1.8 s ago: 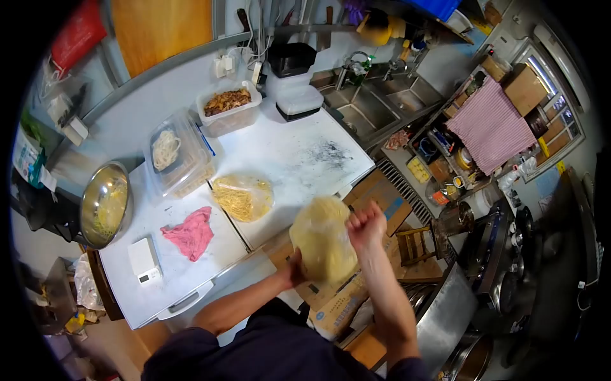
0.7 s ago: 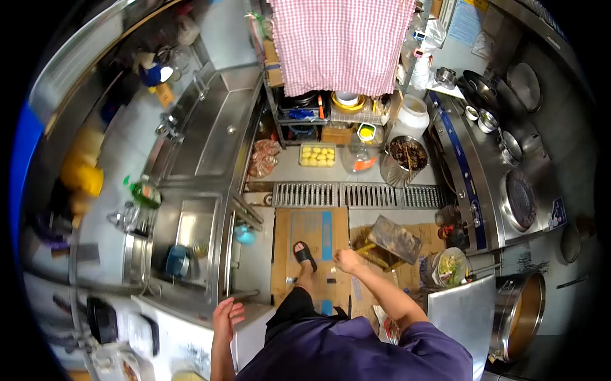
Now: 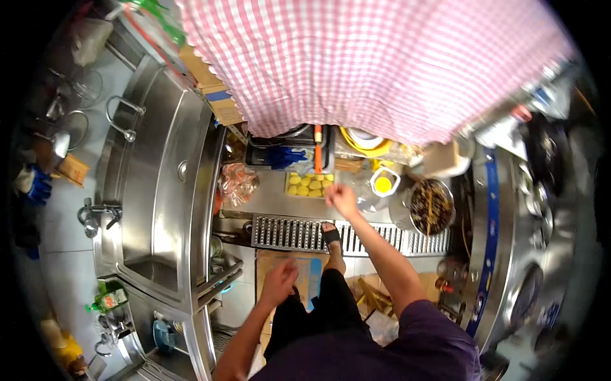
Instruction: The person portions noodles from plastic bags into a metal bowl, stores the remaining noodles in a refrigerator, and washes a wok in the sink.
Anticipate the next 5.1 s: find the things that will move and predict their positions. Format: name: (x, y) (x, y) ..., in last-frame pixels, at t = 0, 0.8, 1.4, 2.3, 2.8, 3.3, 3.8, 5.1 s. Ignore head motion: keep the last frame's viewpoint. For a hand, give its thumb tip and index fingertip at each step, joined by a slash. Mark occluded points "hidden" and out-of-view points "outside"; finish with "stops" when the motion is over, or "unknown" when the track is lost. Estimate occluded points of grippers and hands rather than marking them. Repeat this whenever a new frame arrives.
steel mixing bowl: hidden (273, 154) (111, 237) (116, 290) outside outside outside outside
left hand: (296, 275)/(292, 263) (278, 241)/(272, 237) outside outside outside outside outside outside
right hand: (327, 189)/(328, 198) (318, 151)/(320, 149) (107, 240)/(100, 240) (97, 301)/(91, 296) outside outside outside outside

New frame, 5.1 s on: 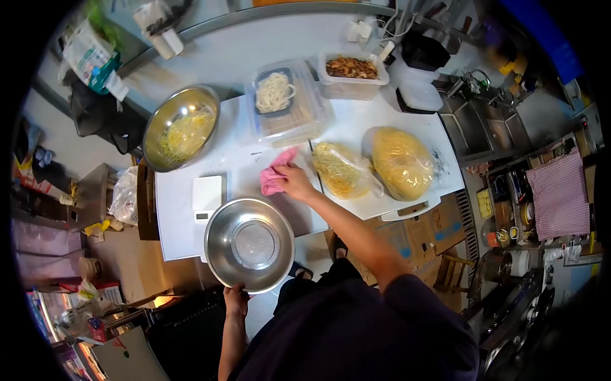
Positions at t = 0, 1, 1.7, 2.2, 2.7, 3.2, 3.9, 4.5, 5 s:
small clear plastic noodle bag: (343, 170) (343, 170) (354, 167) (361, 168) (379, 146) (312, 185) (300, 208) (300, 194) (306, 185)
steel mixing bowl: (249, 245) (293, 205) (293, 205) (293, 205) (293, 205) (293, 205) (295, 207) (304, 198) (304, 198)
pink cleaning cloth: (278, 172) (279, 154) stops
loose tangle of yellow noodles: (341, 171) (341, 171) (357, 175) (363, 174) (379, 154) (333, 167) (296, 208) (298, 199) (295, 190)
left hand: (242, 283)/(239, 277) (291, 206)/(285, 200) (338, 140)/(338, 134) (384, 140)/(384, 133) (430, 88)/(428, 96) (253, 225)/(258, 215) (263, 233)/(258, 219) (254, 197)/(238, 178) (258, 159)/(258, 157)
right hand: (280, 180)/(279, 170) (394, 158)/(391, 152) (377, 151)/(374, 146) (388, 127)/(384, 125) (397, 129)/(380, 136) (337, 159)/(332, 147) (299, 194)/(298, 190) (306, 169)/(304, 168) (339, 160)/(338, 155)

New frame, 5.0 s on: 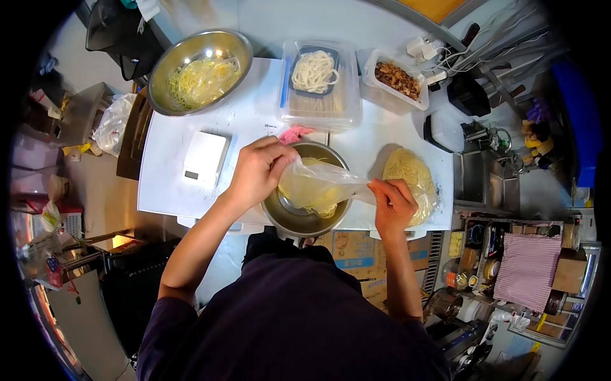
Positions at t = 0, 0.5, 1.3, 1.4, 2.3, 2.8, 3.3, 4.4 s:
small clear plastic noodle bag: (317, 184) (324, 177) (344, 166) (345, 158) (287, 134) (235, 150) (175, 164) (229, 152)
left hand: (291, 153)/(292, 150) (313, 153)/(314, 149) (329, 208)/(315, 120) (340, 209)/(323, 122) (286, 135)/(289, 122) (211, 154)/(221, 140) (144, 178)/(149, 163) (200, 158)/(212, 139)
right hand: (374, 185)/(376, 180) (356, 170)/(358, 165) (393, 146)/(398, 138) (394, 135)/(398, 129) (334, 185)/(336, 178) (354, 184)/(355, 184) (326, 197)/(329, 192) (307, 196)/(307, 185)

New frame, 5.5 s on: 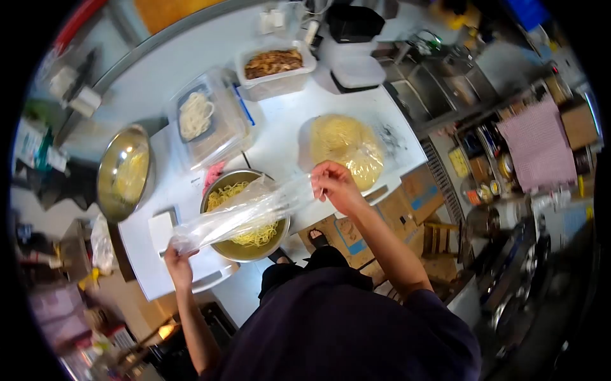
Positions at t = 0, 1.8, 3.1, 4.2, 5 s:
large plastic bag of yellow noodles: (346, 150) (346, 150) (346, 150) (334, 167) (352, 186)
left hand: (187, 250)/(185, 236) outside outside/(253, 379) (351, 149)/(350, 147) (367, 156)/(363, 155)
right hand: (313, 178)/(310, 174) outside (251, 340)/(249, 338) (355, 154)/(357, 152) (365, 158)/(360, 157)

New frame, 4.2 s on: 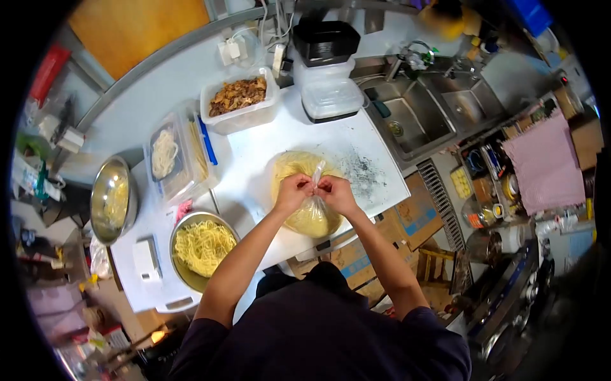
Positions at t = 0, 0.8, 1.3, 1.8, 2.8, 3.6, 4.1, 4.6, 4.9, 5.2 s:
large plastic bag of yellow noodles: (307, 195) (328, 220) (309, 202) (309, 197) (314, 190) (311, 195) (317, 185) (304, 198) (305, 200) (302, 202)
thick bundle of pale yellow noodles: hidden hidden hidden hidden hidden hidden (322, 172) (322, 172) (322, 172) (281, 212)
left hand: (312, 184)/(312, 181) (326, 194)/(321, 193) (325, 195)/(318, 188) (323, 196)/(321, 195) (297, 200)/(299, 194) (330, 223)/(325, 219) (314, 207)/(314, 211) (253, 220)/(248, 225) (260, 211)/(247, 197) (249, 220)/(241, 204)
right hand: (317, 189)/(319, 187) (324, 196)/(320, 194) (324, 190)/(324, 188) (323, 189)/(323, 184) (343, 160)/(339, 165) (329, 183)/(323, 186) (334, 108)/(347, 116) (358, 148)/(363, 145) (288, 204)/(267, 195) (295, 203)/(261, 200)

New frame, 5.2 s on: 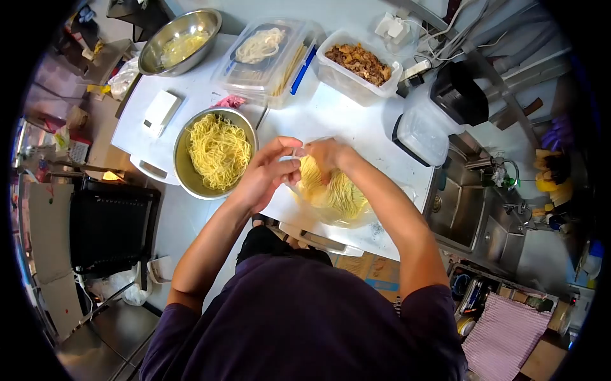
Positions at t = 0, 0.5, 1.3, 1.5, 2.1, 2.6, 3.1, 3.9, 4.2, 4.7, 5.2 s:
thick bundle of pale yellow noodles: (329, 186) (298, 174) (301, 180) (329, 197) (411, 217) (137, 58) (137, 140) (132, 130) (140, 132) (124, 131) (95, 126)
left hand: (294, 165)/(299, 146) (261, 151)/(270, 135) (271, 173)/(274, 152) (310, 206)/(307, 152) (379, 191)/(371, 141) (118, 41)/(151, 14) (184, 151)/(182, 134) (184, 161)/(181, 142) (167, 159)/(166, 148) (169, 156)/(169, 144) (165, 144)/(169, 132)
right hand: (328, 184)/(304, 155) (337, 187)/(326, 161) (337, 195)/(326, 164) (348, 192)/(339, 163) (388, 170)/(411, 106) unknown

